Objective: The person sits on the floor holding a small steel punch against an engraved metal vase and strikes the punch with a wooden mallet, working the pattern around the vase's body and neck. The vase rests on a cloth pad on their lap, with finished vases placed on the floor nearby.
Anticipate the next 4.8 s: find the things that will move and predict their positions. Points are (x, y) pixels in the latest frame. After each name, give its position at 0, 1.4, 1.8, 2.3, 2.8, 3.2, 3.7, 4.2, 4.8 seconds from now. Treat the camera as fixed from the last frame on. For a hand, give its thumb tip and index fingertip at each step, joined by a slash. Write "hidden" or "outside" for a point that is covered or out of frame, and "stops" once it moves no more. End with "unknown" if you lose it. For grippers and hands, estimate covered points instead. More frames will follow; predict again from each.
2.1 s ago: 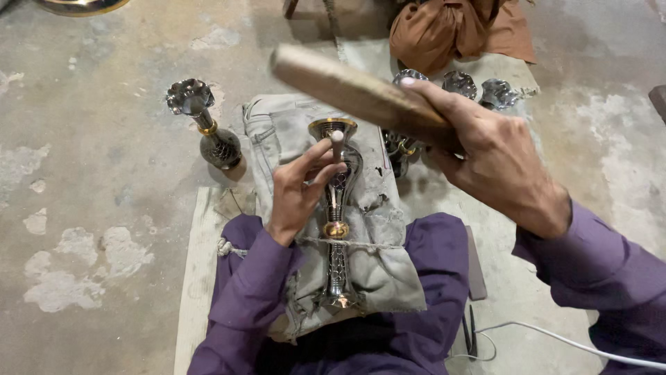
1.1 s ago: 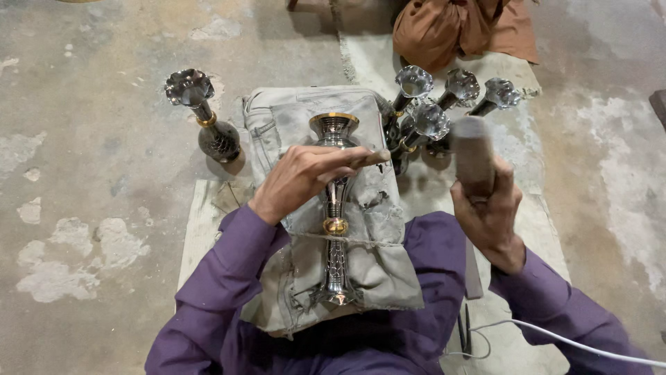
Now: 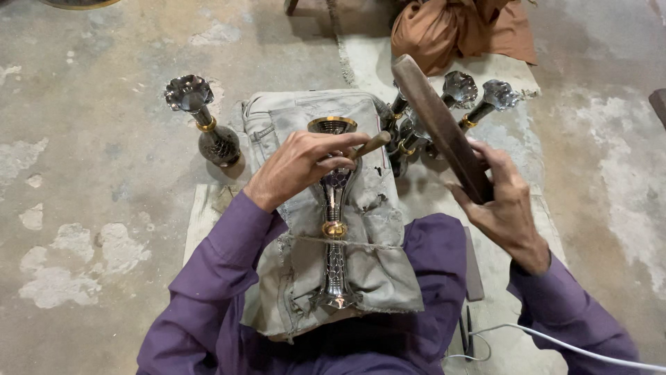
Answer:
wooden mallet stick: (444, 130) (442, 105) (426, 96) (403, 115) (370, 112) (373, 111) (352, 119) (356, 109) (418, 168)
small steel punch: (368, 147) (350, 147) (341, 146) (322, 148) (312, 151) (309, 156) (305, 160) (323, 156) (315, 195)
left hand: (355, 166)/(368, 136) (340, 164)/(345, 135) (333, 165)/(335, 135) (329, 163)/(323, 134) (327, 167)/(312, 142) (327, 169)/(308, 145) (324, 172)/(305, 151) (331, 173)/(322, 145) (346, 183)/(351, 169)
right hand: (450, 187)/(470, 144) (451, 161)/(461, 125) (472, 144)/(478, 88) (430, 136)/(415, 86) (400, 115)/(361, 78) (407, 116)/(358, 76) (395, 126)/(348, 85) (418, 135)/(388, 76) (457, 173)/(448, 146)

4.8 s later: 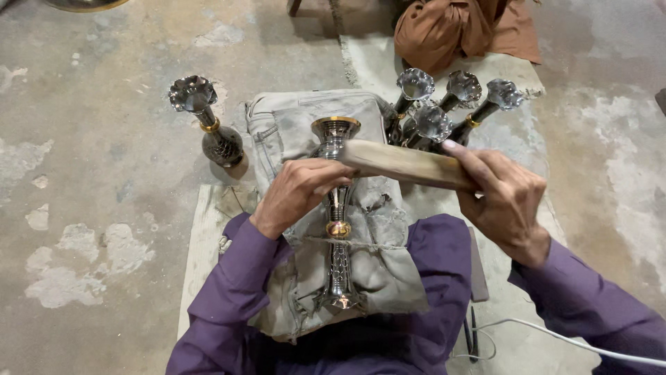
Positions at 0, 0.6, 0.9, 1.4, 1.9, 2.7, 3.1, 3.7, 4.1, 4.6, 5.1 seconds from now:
wooden mallet stick: (421, 168) (341, 314) (326, 303) (440, 197) (433, 146) (452, 154) (439, 156) (453, 128) (426, 135) (409, 129) (395, 145)
small steel punch: (319, 195) (312, 230) (315, 229) (312, 152) (369, 146) (378, 155) (372, 154) (366, 149) (349, 144) (323, 149) hidden
left hand: (350, 183)/(354, 168) (327, 250)/(316, 224) (337, 248)/(324, 223) (321, 174)/(317, 142) (352, 167)/(369, 133) (358, 171)/(378, 145) (354, 172)/(370, 144) (351, 166)/(359, 135) (345, 162)/(351, 131) (333, 164)/(322, 136) (332, 168)/(322, 153)
right hand: (462, 173)/(452, 146) (387, 306)/(365, 281) (374, 307)/(355, 274) (401, 249)/(406, 228) (404, 206)/(416, 187) (440, 197)/(459, 159) (446, 195)/(462, 160) (459, 175)/(466, 129) (454, 156)/(450, 117) (433, 142)/(412, 99) (426, 142)/(392, 112)

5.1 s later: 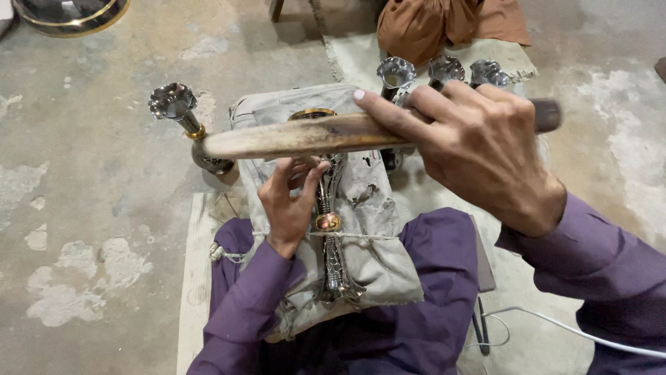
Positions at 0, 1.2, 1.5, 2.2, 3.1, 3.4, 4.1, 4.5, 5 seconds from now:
wooden mallet stick: (375, 131) (464, 181) (425, 148) (414, 125) (379, 101) (387, 127) (313, 150) (344, 149) (343, 153)
small steel punch: hidden (370, 170) (339, 144) (347, 145) (332, 144) (324, 152) hidden hidden hidden
left hand: (321, 165)/(308, 150) (346, 178)/(368, 159) (331, 163)/(336, 128) (334, 167)/(338, 134) (329, 161)/(328, 130) (327, 163)/(317, 136) (312, 174)/(297, 159) (313, 176)/(299, 165) (315, 176)/(302, 160)
right hand: (406, 125)/(367, 97) (425, 194)/(440, 173) (424, 194)/(436, 157) (454, 160)/(459, 112) (413, 145)/(417, 94) (410, 141)/(402, 92) (365, 132)/(331, 107) (363, 134)/(331, 113) (384, 139)/(352, 115)

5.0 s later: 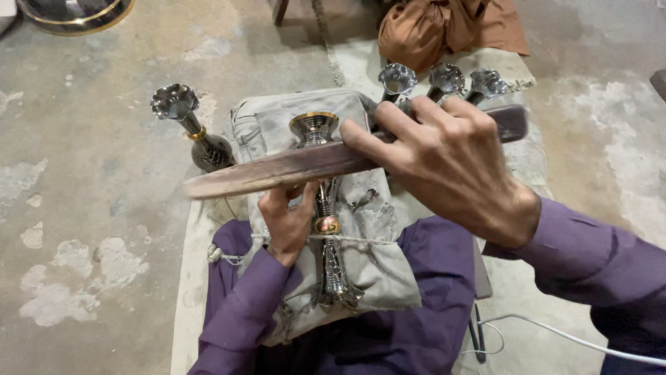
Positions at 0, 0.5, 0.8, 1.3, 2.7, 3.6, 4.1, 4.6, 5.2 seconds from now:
wooden mallet stick: (343, 157) (337, 121) (362, 151) (379, 147) (394, 143) (429, 158) (405, 143) (407, 129) (343, 100)
small steel punch: hidden (310, 167) (304, 177) hidden (357, 160) (330, 155) (322, 153) (326, 156) (313, 156)
left hand: (315, 179)/(301, 163) (322, 175)/(298, 152) (318, 179)/(302, 154) (321, 178)/(308, 158) (343, 180)/(352, 148) (326, 175)/(327, 141) (322, 170)/(320, 137) (323, 173)/(319, 141) (320, 174)/(306, 144)
right hand: (384, 145)/(354, 120) (409, 148)/(395, 106) (411, 164)/(381, 120) (408, 140)/(374, 114) (436, 172)/(434, 138) (434, 199)/(440, 166) (437, 168)/(422, 124) (414, 149)/(405, 99) (404, 129)/(380, 85)

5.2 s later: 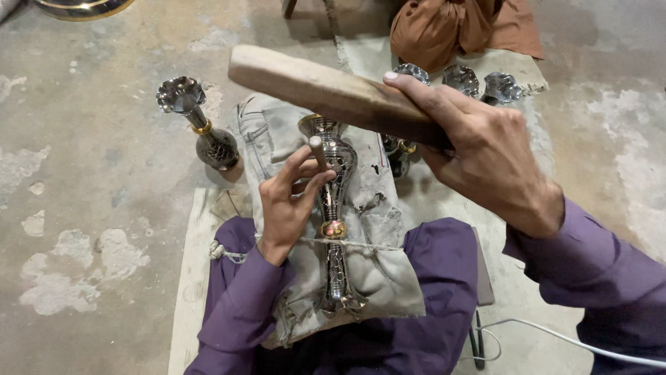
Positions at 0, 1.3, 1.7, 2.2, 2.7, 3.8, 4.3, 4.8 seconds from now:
wooden mallet stick: (354, 100) (470, 164) (416, 186) (430, 188) (417, 162) (383, 132) (408, 143) (424, 165)
small steel punch: (319, 155) (372, 181) (372, 184) (372, 179) (356, 163) (346, 156) (368, 163) (358, 161)
left hand: (326, 173)/(313, 143) (348, 189)/(375, 171) (350, 187)/(377, 174) (348, 187)/(378, 166) (341, 181)/(351, 151) (343, 174)/(345, 144) (351, 185)/(363, 153) (341, 182)/(355, 153)
right hand: (415, 133)/(393, 86) (418, 212)/(433, 199) (406, 217)/(415, 215) (403, 212)/(413, 211) (409, 206)/(421, 193) (435, 164)/(425, 124) (431, 187)/(437, 158) (429, 209)/(433, 183)

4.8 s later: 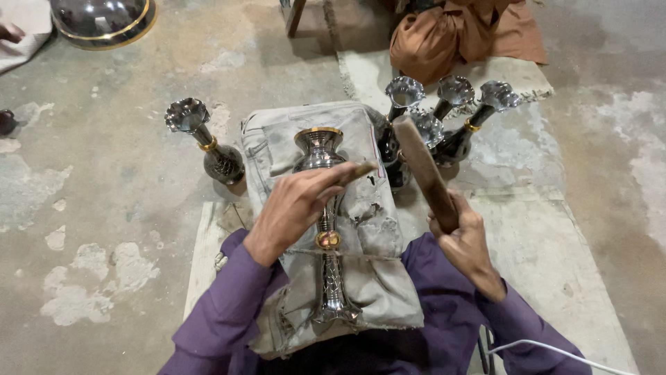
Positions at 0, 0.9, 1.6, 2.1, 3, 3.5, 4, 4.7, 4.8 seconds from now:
wooden mallet stick: (427, 175) (382, 132) (383, 142) (326, 325) (431, 193) (420, 157) (443, 186) (444, 153) (395, 171)
small steel punch: (357, 173) (312, 173) (310, 175) (306, 236) (299, 172) (361, 189) (364, 196) (349, 178) (344, 176)
left hand: (342, 193)/(354, 165) (323, 189)/(306, 162) (327, 190)/(307, 165) (324, 250)/(303, 225) (312, 199)/(301, 165) (342, 205)/(361, 178) (340, 203)/(366, 182) (338, 199)/(344, 166) (334, 197)/(338, 167)
right hand: (433, 219)/(436, 193) (415, 139)/(372, 103) (412, 149)/(374, 119) (375, 321)/(364, 295) (390, 253)/(396, 243) (406, 219)/(421, 194) (422, 220)/(437, 200) (425, 208)/(435, 183) (432, 202)/(434, 170)

